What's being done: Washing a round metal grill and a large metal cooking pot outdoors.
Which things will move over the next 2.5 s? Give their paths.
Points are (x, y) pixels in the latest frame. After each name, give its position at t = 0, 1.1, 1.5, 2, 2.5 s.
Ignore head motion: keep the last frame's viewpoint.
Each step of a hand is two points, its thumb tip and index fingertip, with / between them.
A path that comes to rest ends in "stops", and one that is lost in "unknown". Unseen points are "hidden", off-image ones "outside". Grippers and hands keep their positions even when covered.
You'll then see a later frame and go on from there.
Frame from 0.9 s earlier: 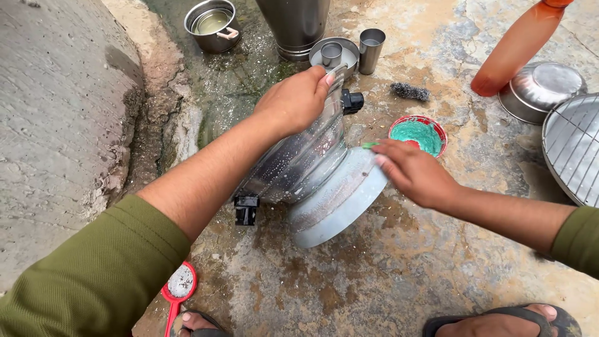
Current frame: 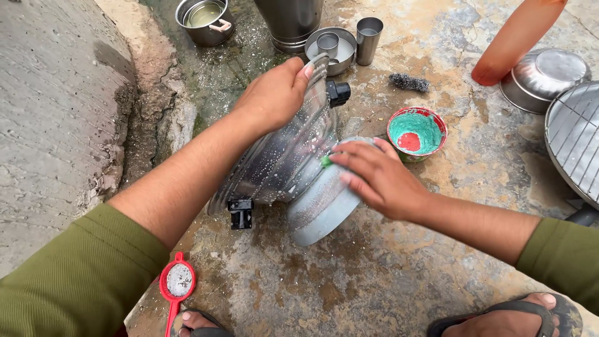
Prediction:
large metal pot with black handles and pale blue base: (295, 161) (296, 149) stops
green scrub pad: (327, 161) (339, 132) (343, 124) (325, 149) (347, 127)
left hand: (310, 68)/(300, 78) (297, 51)/(294, 64) (298, 59)/(298, 69) stops
right hand: (344, 182)/(332, 159) (325, 178)/(330, 145) (348, 134)/(349, 121) (325, 194)/(320, 160) (361, 133)/(357, 128)

